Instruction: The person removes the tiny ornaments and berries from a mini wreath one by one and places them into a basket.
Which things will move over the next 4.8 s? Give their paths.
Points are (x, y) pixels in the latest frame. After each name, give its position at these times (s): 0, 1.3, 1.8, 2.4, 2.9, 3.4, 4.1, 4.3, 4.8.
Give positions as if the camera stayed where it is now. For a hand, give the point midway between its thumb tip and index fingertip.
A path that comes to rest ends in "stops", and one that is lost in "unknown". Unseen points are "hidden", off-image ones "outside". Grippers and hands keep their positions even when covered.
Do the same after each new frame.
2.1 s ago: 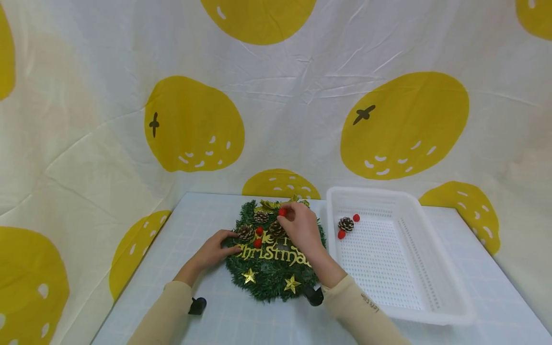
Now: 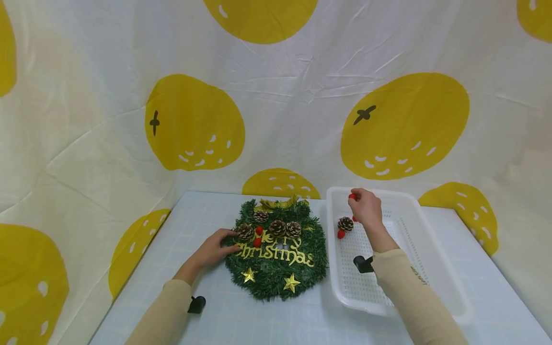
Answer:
small red berry: (352, 196) (354, 213) (356, 218) stops
right hand: (354, 195) (356, 214) (353, 201) (330, 191) (307, 195) (292, 203) (279, 212) (276, 216) (276, 220)

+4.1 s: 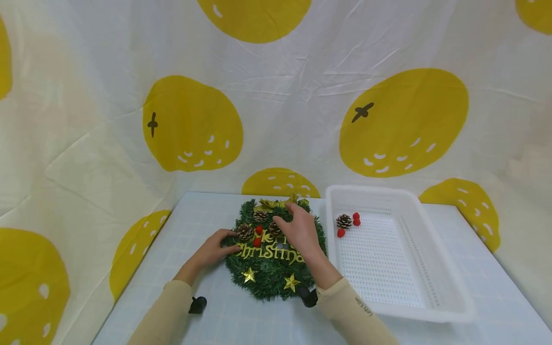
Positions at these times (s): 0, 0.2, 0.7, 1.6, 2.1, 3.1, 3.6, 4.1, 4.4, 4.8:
white-tipped pine cone: (276, 229) (276, 229) (278, 226) (277, 227) (277, 227) (276, 227) (276, 227) (275, 217) (278, 205) (287, 194)
right hand: (278, 212) (275, 215) (275, 220) (273, 224) (271, 226) (272, 227) (273, 228) (272, 216) (274, 203) (282, 190)

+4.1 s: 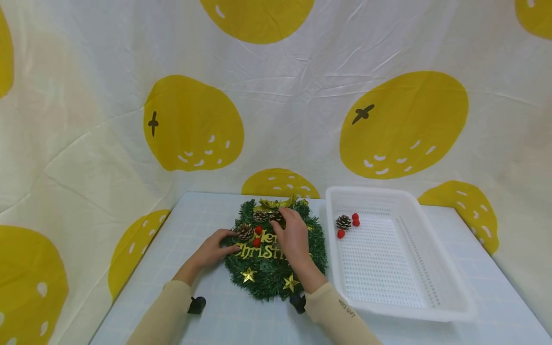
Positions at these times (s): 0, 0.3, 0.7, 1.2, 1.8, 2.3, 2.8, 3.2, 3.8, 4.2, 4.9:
white-tipped pine cone: (277, 217) (280, 204) (289, 193) (309, 185) (331, 180) (355, 187) (363, 197) (367, 209) (369, 217) stops
right hand: (273, 216) (276, 203) (284, 190) (304, 182) (327, 177) (355, 185) (363, 198) (369, 210) (369, 203) (360, 191) (322, 177)

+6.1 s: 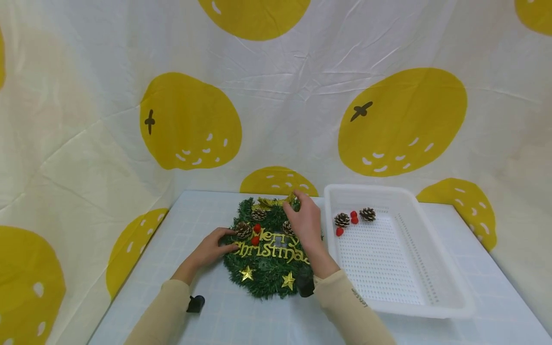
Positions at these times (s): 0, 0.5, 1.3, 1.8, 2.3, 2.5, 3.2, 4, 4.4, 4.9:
white-tipped pine cone: (289, 227) (289, 226) (290, 225) (290, 226) (290, 226) (290, 226) (285, 221) (291, 197) (301, 184) (314, 178)
right hand: (287, 197) (280, 207) (284, 218) (286, 225) (286, 226) (286, 226) (281, 217) (285, 194) (296, 180) (309, 174)

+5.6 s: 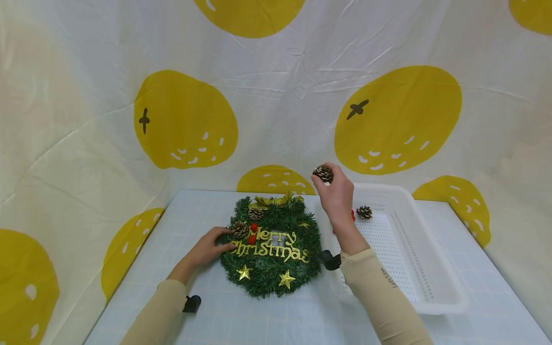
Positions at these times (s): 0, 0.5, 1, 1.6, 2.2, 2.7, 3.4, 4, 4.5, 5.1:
white-tipped pine cone: (323, 174) (332, 176) (345, 179) (350, 186) (347, 193) (346, 197) (342, 209) stops
right hand: (319, 170) (328, 171) (343, 175) (348, 184) (345, 191) (345, 195) (345, 193) (344, 194) (332, 188) (308, 179)

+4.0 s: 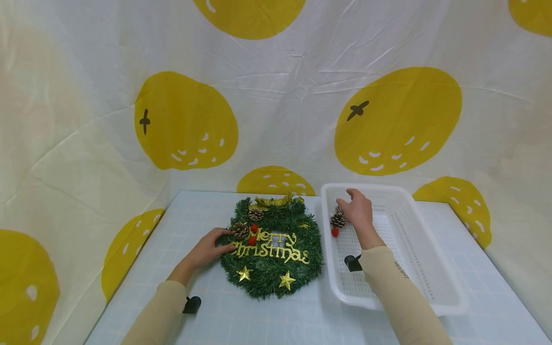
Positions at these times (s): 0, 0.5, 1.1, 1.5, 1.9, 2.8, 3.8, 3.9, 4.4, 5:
right hand: (344, 195) (332, 189) (308, 180) (289, 187) (268, 204) (251, 232) (247, 240) stops

